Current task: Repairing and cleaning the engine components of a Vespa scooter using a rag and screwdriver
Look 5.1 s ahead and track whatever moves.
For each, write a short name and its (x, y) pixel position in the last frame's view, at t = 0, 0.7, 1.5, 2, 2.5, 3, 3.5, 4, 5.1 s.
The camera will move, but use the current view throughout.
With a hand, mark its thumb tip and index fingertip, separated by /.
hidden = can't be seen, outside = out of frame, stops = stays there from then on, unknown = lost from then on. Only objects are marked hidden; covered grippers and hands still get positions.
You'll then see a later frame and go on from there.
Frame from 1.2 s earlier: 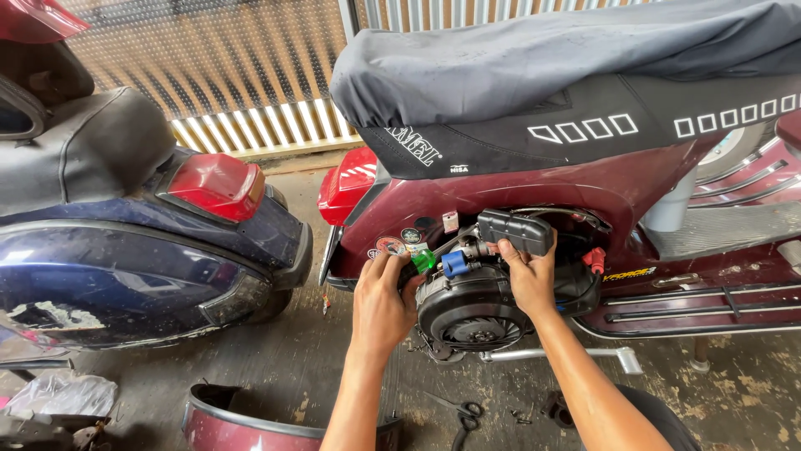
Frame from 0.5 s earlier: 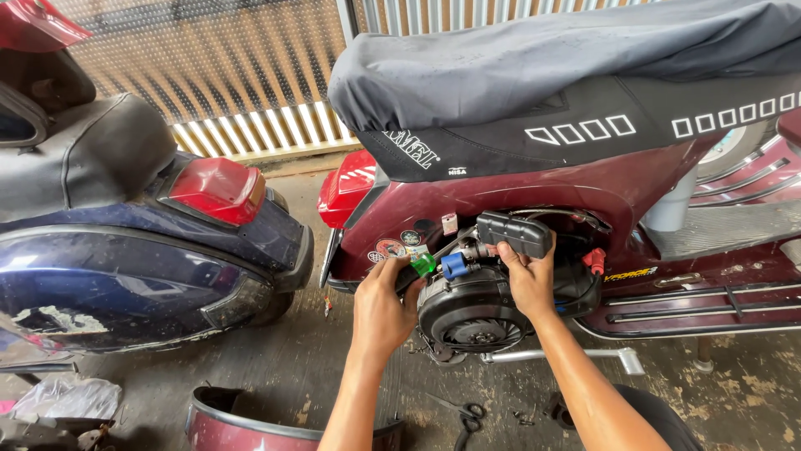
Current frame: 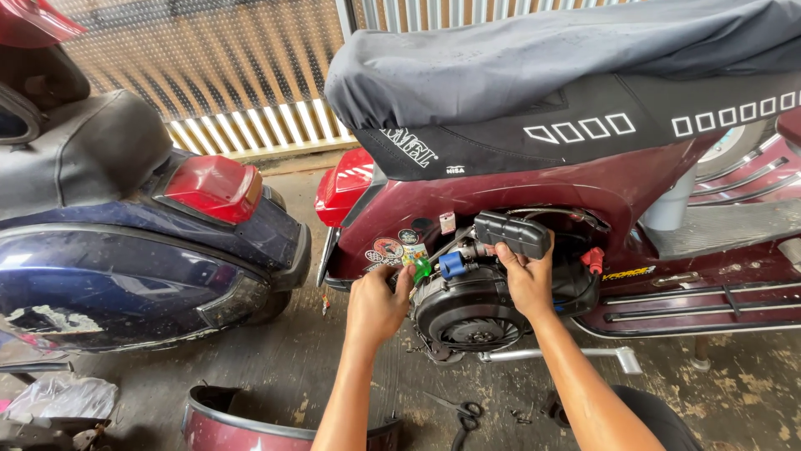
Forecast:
green-handled screwdriver: (423, 268) (420, 258) (421, 264) (400, 297) (474, 341) (492, 345) (483, 353) (476, 353) (473, 358)
black plastic air box: (512, 233) (511, 239) (515, 242) (513, 227) (511, 222) (511, 216) (510, 215) (513, 221) (516, 221)
left hand: (413, 271)/(403, 282) (408, 262)/(394, 276) (416, 274)/(396, 271) (386, 310)/(383, 308) (457, 348)/(453, 350) (481, 353)/(468, 356) (471, 359)/(464, 360) (466, 361)/(456, 361) (461, 364)/(452, 366)
right hand: (503, 247)/(522, 231) (493, 246)/(511, 233) (490, 255)/(509, 248) (542, 250)/(556, 227) (538, 233)/(536, 209) (537, 236)/(535, 200) (534, 239)/(534, 201) (536, 249)/(533, 221) (538, 246)/(540, 225)

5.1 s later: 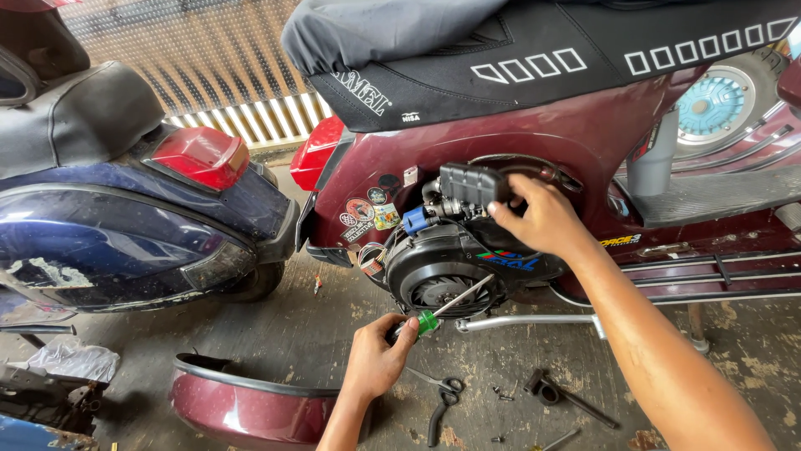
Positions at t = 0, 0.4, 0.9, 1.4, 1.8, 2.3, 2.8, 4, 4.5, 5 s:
left hand: (415, 323)/(410, 328) (412, 326)/(408, 330) (413, 325)/(409, 330) (413, 325)/(408, 329) (416, 332)/(409, 331) (424, 337)/(418, 333) stops
right hand: (496, 210)/(500, 192) (503, 202)/(501, 169) (500, 206)/(502, 173) (494, 212)/(508, 174) (517, 246)/(525, 234) (494, 306)/(489, 294) (559, 184)/(561, 181) (555, 180)/(561, 185) (556, 176)/(559, 180) (559, 174)/(562, 172)

